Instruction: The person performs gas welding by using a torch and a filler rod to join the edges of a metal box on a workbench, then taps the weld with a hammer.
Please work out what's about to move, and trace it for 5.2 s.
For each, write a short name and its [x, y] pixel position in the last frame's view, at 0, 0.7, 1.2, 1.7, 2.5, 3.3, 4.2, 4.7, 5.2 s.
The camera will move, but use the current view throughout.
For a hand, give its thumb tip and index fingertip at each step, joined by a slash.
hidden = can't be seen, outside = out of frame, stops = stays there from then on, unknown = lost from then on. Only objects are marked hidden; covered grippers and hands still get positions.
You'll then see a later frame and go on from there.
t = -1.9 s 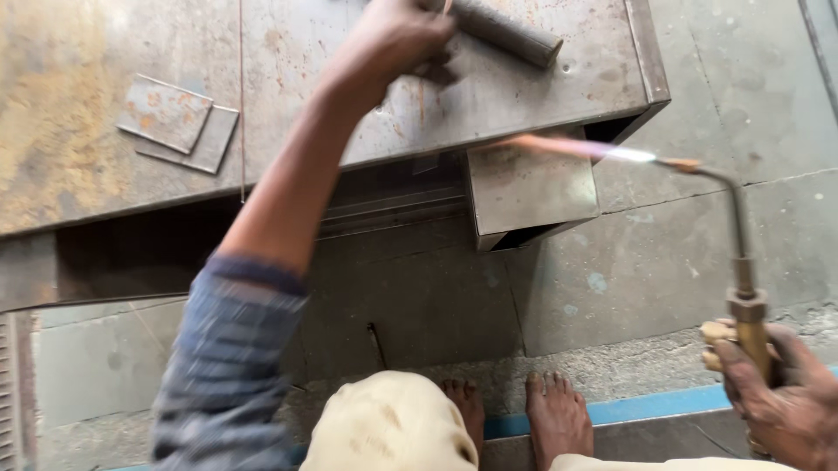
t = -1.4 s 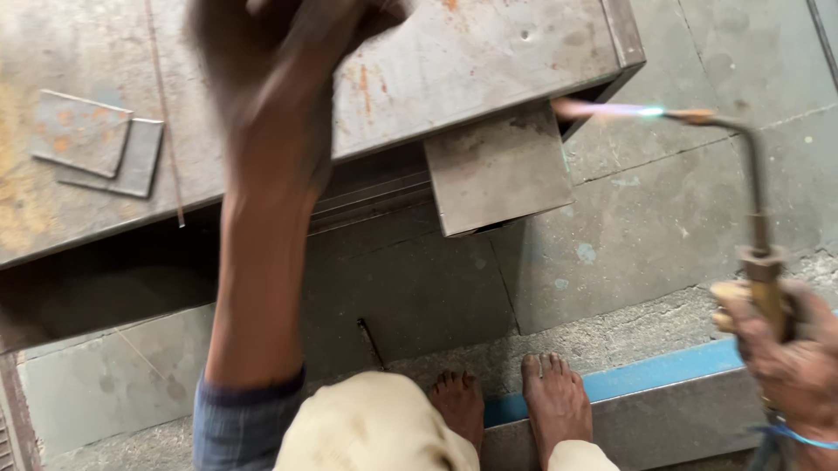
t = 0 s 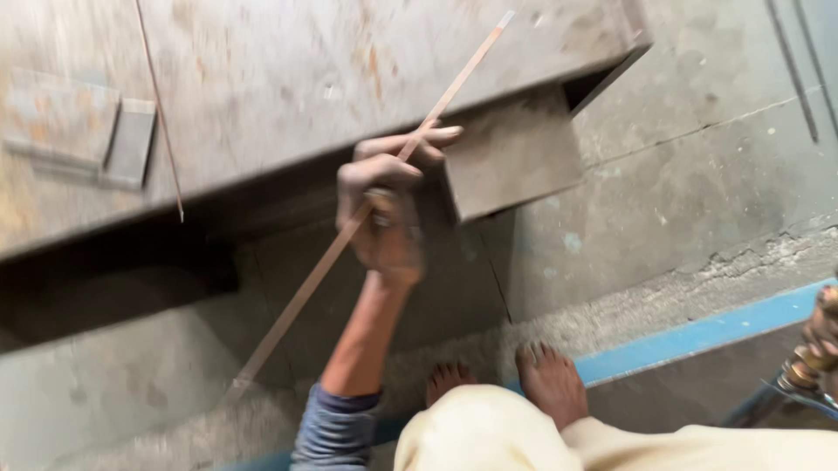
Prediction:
brass gas welding torch: [814, 351] [721, 227] [682, 232] [662, 226] [648, 250] [646, 231] stops
thin copper-coloured filler rod: [372, 199] [305, 124] [326, 116] [331, 115] [340, 117] [354, 124] [366, 151] stops
left hand: [388, 205]/[414, 171] [406, 107]/[402, 96] [447, 108]/[445, 97] [448, 113]/[446, 101] [442, 128]/[444, 112] [461, 126]/[464, 112] [468, 133]/[465, 127] stops
right hand: [526, 384]/[532, 359] [686, 278]/[685, 268] [662, 272]/[663, 263] [646, 263]/[647, 260] [637, 280]/[640, 268] [635, 269]/[638, 259] [627, 265]/[632, 262] stops

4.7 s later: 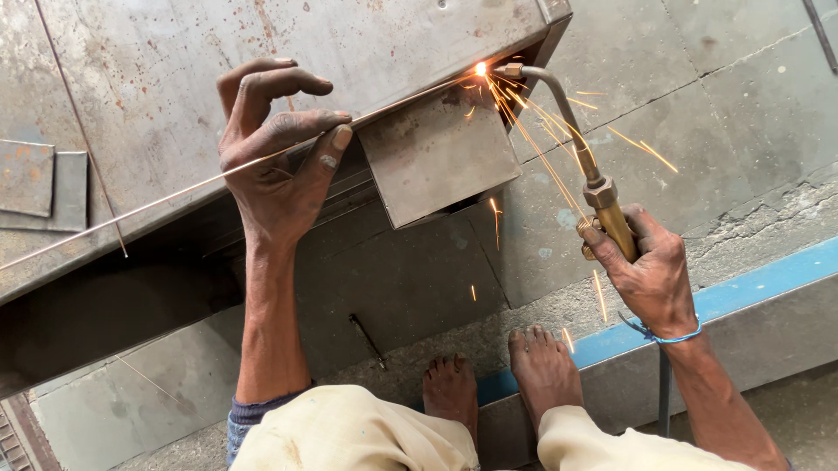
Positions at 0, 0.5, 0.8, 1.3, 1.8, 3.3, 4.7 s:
left hand: [351, 130]/[344, 122] [355, 132]/[346, 122] [360, 134]/[348, 121] [365, 132]/[351, 119] [368, 130]/[356, 118] [369, 127]/[358, 113] [382, 127]/[369, 115]
right hand: [585, 236]/[596, 229] [584, 234]/[596, 229] [582, 237]/[594, 234] [574, 251]/[587, 231] stops

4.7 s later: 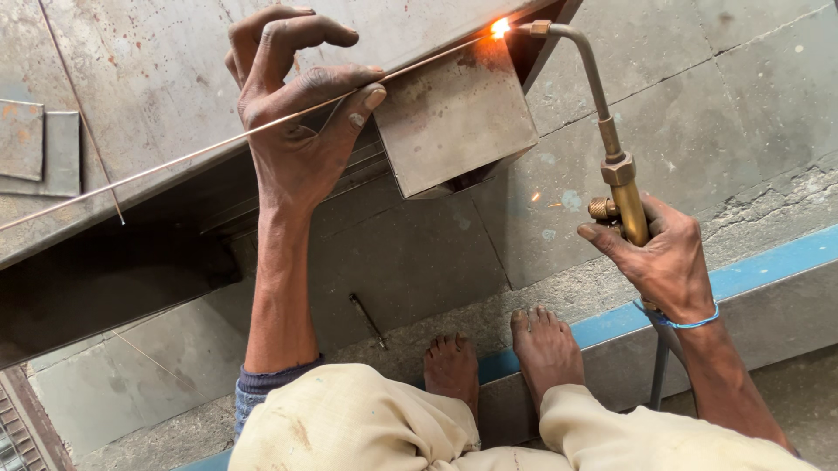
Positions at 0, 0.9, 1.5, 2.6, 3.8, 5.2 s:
thin copper-coloured filler rod: [246, 133] [243, 134] [248, 104] [248, 83] [244, 82] [239, 84]
left hand: [391, 95]/[379, 80] [387, 92]/[378, 83] [393, 73]/[383, 61] [390, 66]/[380, 44] [393, 66]/[377, 46] [398, 63]/[384, 44]
right hand: [584, 234]/[600, 209] [595, 222]/[603, 213] [596, 215]/[605, 209] [597, 213]/[606, 208] [586, 226]/[601, 205] [587, 232]/[603, 206]

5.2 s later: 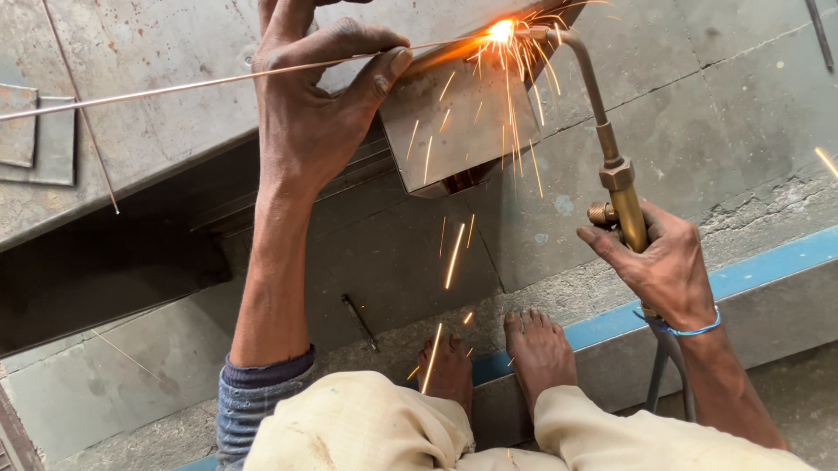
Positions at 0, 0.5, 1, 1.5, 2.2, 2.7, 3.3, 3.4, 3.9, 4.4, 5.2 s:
thin copper-coloured filler rod: [246, 77] [248, 75] [250, 74] [244, 70] [244, 65] [243, 66] [243, 68] [244, 69] [246, 58] [355, 18] [310, 16]
left hand: [410, 62]/[396, 42] [411, 59]/[401, 40] [412, 59]/[399, 40] [411, 59]/[400, 38] [417, 54]/[405, 37] [419, 56]/[407, 34] [422, 54]/[410, 39] [418, 57]/[407, 41] [427, 51]/[418, 36] [435, 31]/[426, 16] [439, 33]/[428, 20]
right hand: [585, 236]/[600, 211] [585, 232]/[602, 211] [587, 232]/[604, 210] [593, 226]/[604, 212] [600, 217]/[607, 212] [599, 218]/[606, 215] [600, 219]/[608, 215] [597, 225]/[607, 213] [598, 219]/[605, 216] stops

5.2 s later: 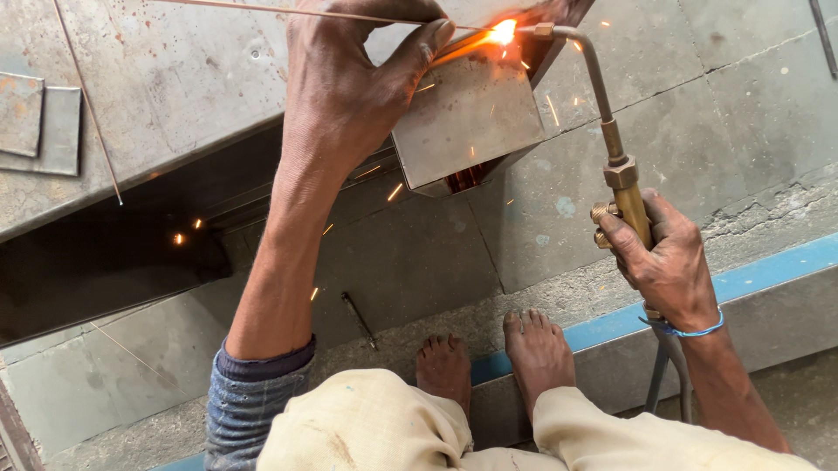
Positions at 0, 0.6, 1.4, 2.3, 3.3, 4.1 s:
thin copper-coloured filler rod: [314, 13] [350, 13] [374, 13] [375, 16] stops

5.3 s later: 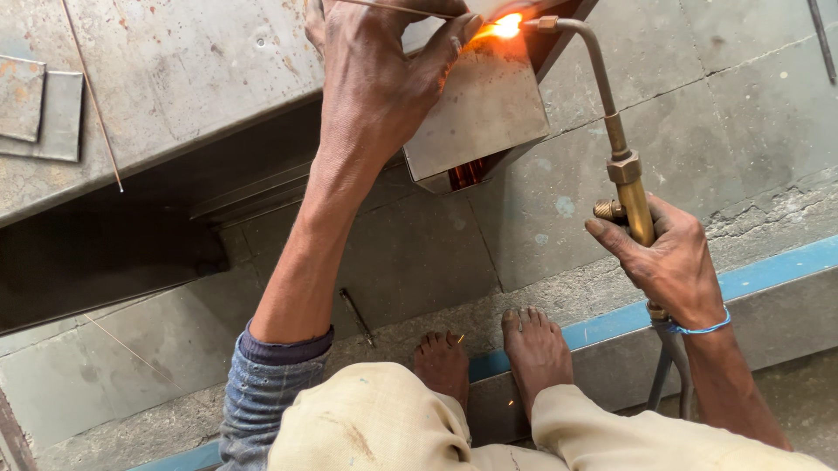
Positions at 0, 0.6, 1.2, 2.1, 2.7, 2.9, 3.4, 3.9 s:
brass gas welding torch: [623, 167] [621, 170] [623, 169] [659, 164] [632, 168] stops
thin copper-coloured filler rod: [399, 9] [380, 12] [398, 10] [160, 116] [136, 178] [161, 132] [155, 112] [150, 100]
left hand: [465, 24]/[454, 10] [467, 32]/[452, 16] [473, 30]/[458, 16] [235, 51]/[290, 45] [193, 131]/[165, 94] [198, 117]/[149, 84] [170, 111]/[128, 113] [155, 113]/[135, 107]
right hand: [592, 228]/[604, 215] [590, 228]/[602, 213] [591, 229]/[604, 215] [621, 222]/[630, 207] [599, 228]/[614, 210] stops

